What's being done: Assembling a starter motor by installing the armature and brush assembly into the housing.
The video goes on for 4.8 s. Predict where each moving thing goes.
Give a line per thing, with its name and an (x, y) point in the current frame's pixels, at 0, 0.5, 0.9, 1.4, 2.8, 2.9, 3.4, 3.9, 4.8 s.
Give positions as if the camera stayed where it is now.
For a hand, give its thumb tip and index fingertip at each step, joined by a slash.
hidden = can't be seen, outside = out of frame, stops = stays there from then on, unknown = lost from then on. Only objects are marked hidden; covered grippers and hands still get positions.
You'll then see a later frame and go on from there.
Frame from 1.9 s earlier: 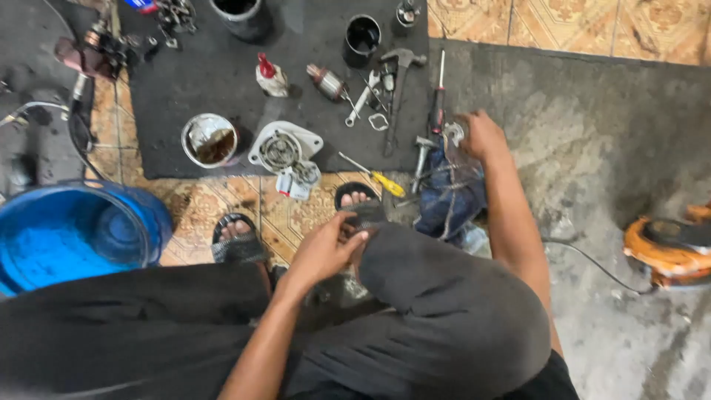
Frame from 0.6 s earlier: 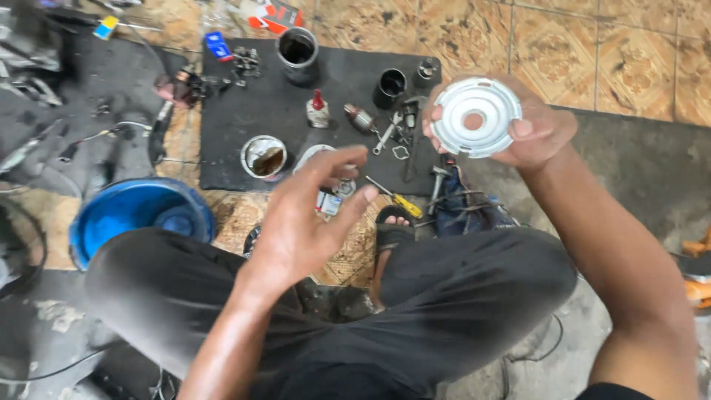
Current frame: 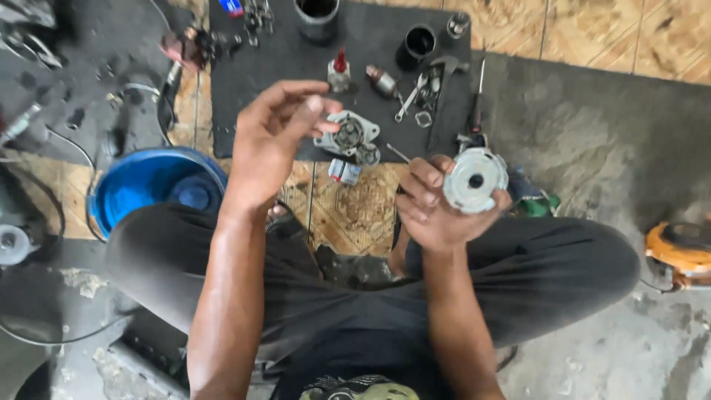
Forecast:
round silver cover plate: (475, 181) (380, 146) (364, 149) (357, 148) stops
left hand: (316, 103)/(325, 87) (338, 138)/(349, 114) (346, 148)/(349, 132) (343, 141)/(342, 132) (335, 144)/(336, 137) (334, 144)/(335, 135) (332, 137)/(343, 122) (347, 127)/(341, 123) (346, 127)/(336, 126)
right hand: (501, 199)/(448, 165) (388, 154)/(380, 141) (367, 156)/(369, 143) (370, 147)/(371, 136) (367, 144)/(371, 133) (368, 144)/(370, 133) (367, 141)/(367, 129) (369, 138)/(371, 134) (370, 136)/(375, 140)

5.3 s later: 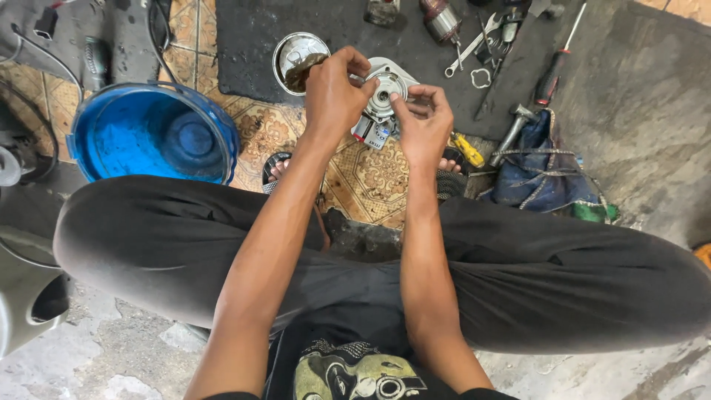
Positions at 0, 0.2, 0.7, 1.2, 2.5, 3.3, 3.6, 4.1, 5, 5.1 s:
round silver cover plate: (384, 94) (381, 94) (382, 93) (381, 93) (373, 83) stops
blue denim rag: (544, 172) (544, 172) (544, 172) (544, 172) (520, 202) (516, 199) (520, 191) (519, 199) stops
left hand: (372, 84)/(366, 74) (362, 83)/(363, 68) (368, 97)/(362, 72) (365, 97)/(361, 71) (506, 168)/(505, 157) (484, 164)/(488, 145) (480, 161)/(474, 144) (365, 89)/(349, 74) (361, 99)/(348, 82) (357, 94)/(344, 83)
right hand: (394, 100)/(410, 93) (409, 103)/(415, 89) (388, 108)/(405, 88) (388, 104)/(403, 87) (509, 170)/(502, 161) (497, 167)/(501, 159) (554, 153)/(566, 156) (416, 96)/(432, 58) (394, 86)/(404, 65) (417, 81)/(423, 78)

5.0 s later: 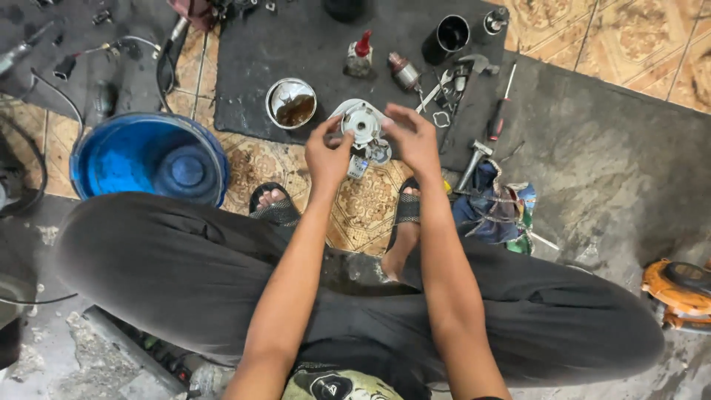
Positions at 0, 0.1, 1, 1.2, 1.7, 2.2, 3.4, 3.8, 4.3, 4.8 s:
starter motor armature: (404, 73) (404, 73) (387, 67) (380, 69) (418, 52) (348, 66) (230, 227) (230, 223) (207, 237) (221, 225)
left hand: (351, 134)/(340, 119) (347, 129)/(337, 121) (319, 139)/(318, 146) (331, 143)/(326, 148) (320, 135)/(313, 133) (289, 162)/(271, 122) (278, 180)/(280, 168) (276, 176)/(279, 168) (253, 179)/(257, 163) (210, 219)/(219, 195)
right hand: (380, 125)/(388, 109) (399, 123)/(405, 122) (392, 88)/(411, 62) (389, 89)/(404, 60) (412, 44)/(434, 40) (372, 59)/(382, 1) (290, 197)/(261, 145) (285, 191)/(254, 147) (261, 199)/(245, 164) (422, 173)/(417, 140)

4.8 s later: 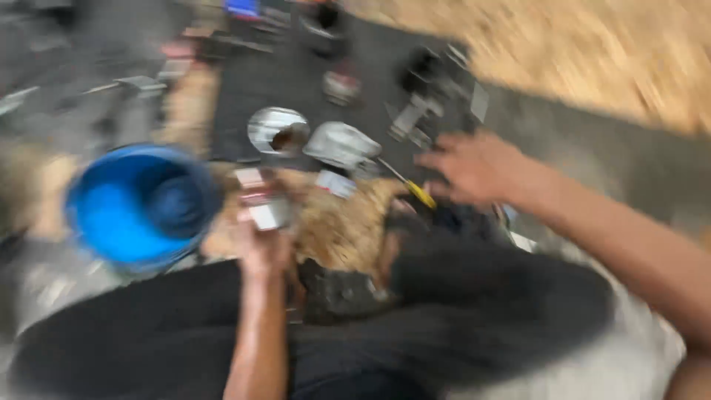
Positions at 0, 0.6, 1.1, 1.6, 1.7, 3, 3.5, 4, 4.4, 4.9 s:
starter motor armature: (261, 202) (269, 170) (276, 173) (297, 177) (300, 175) (331, 178) (326, 195) (193, 259) (225, 228) (288, 184)
blue denim rag: (472, 220) (499, 237) (599, 260) (576, 241) stops
left hand: (241, 209)/(250, 191) (254, 173)/(270, 148) (262, 174)/(276, 146) (282, 177)/(295, 155) (277, 174)/(304, 163) (326, 172)/(322, 184) (321, 198)/(312, 204) (201, 269)/(183, 274) (233, 242)/(214, 245) (290, 191)/(278, 199)
right hand: (429, 188)/(426, 160) (518, 262)/(520, 253) (648, 303)/(676, 284) (533, 292)/(539, 278) (511, 283)/(516, 277) unknown

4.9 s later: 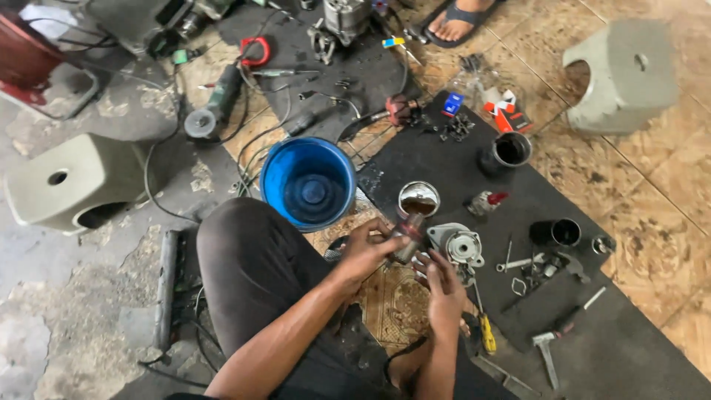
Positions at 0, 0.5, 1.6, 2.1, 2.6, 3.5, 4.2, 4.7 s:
starter motor armature: (407, 238) (414, 244) (411, 244) (411, 244) (410, 244) (411, 243) (410, 240) (405, 220)
left hand: (406, 244)/(391, 244) (418, 248)/(403, 239) (413, 250)/(405, 239) (412, 252)/(407, 237) (413, 249)/(406, 237) (412, 247)/(406, 239) (413, 243)/(405, 236) (398, 224)/(391, 226)
right hand: (433, 268)/(433, 253) (425, 262)/(421, 249) (416, 261)/(425, 248) (414, 262)/(424, 248) (414, 262)/(424, 247) (415, 263)/(425, 248) (418, 259)/(425, 245) (280, 257)/(283, 211)

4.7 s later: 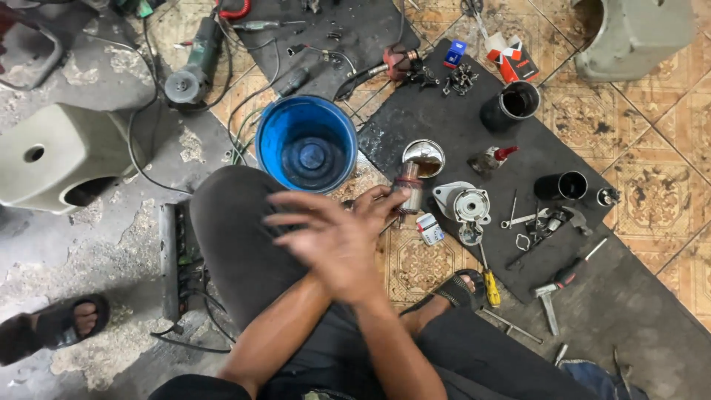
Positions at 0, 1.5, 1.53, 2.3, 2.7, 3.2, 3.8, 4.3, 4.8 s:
starter motor armature: (408, 191) hidden hidden (431, 232) (428, 245) (431, 251) (425, 254) (422, 253) (424, 245)
dark sandpaper piece: hidden (378, 168) (390, 172) (507, 239) (499, 255) (483, 244) (481, 237) (456, 250) (459, 250)
left hand: (402, 196)/(394, 198) (402, 214)/(403, 203) (403, 213)/(402, 204) (427, 238)/(422, 231) (425, 250)/(417, 243) (426, 254)/(421, 249) (422, 255)/(417, 248) (427, 262)/(422, 248) (424, 264)/(422, 237)
right hand: (290, 244)/(287, 192) (390, 193)/(404, 172) (399, 196)/(413, 175) (512, 250)/(525, 238) (500, 249)/(510, 239) (494, 249)/(503, 239) (487, 249)/(490, 239) (456, 254)/(461, 258) (450, 250)/(452, 247)

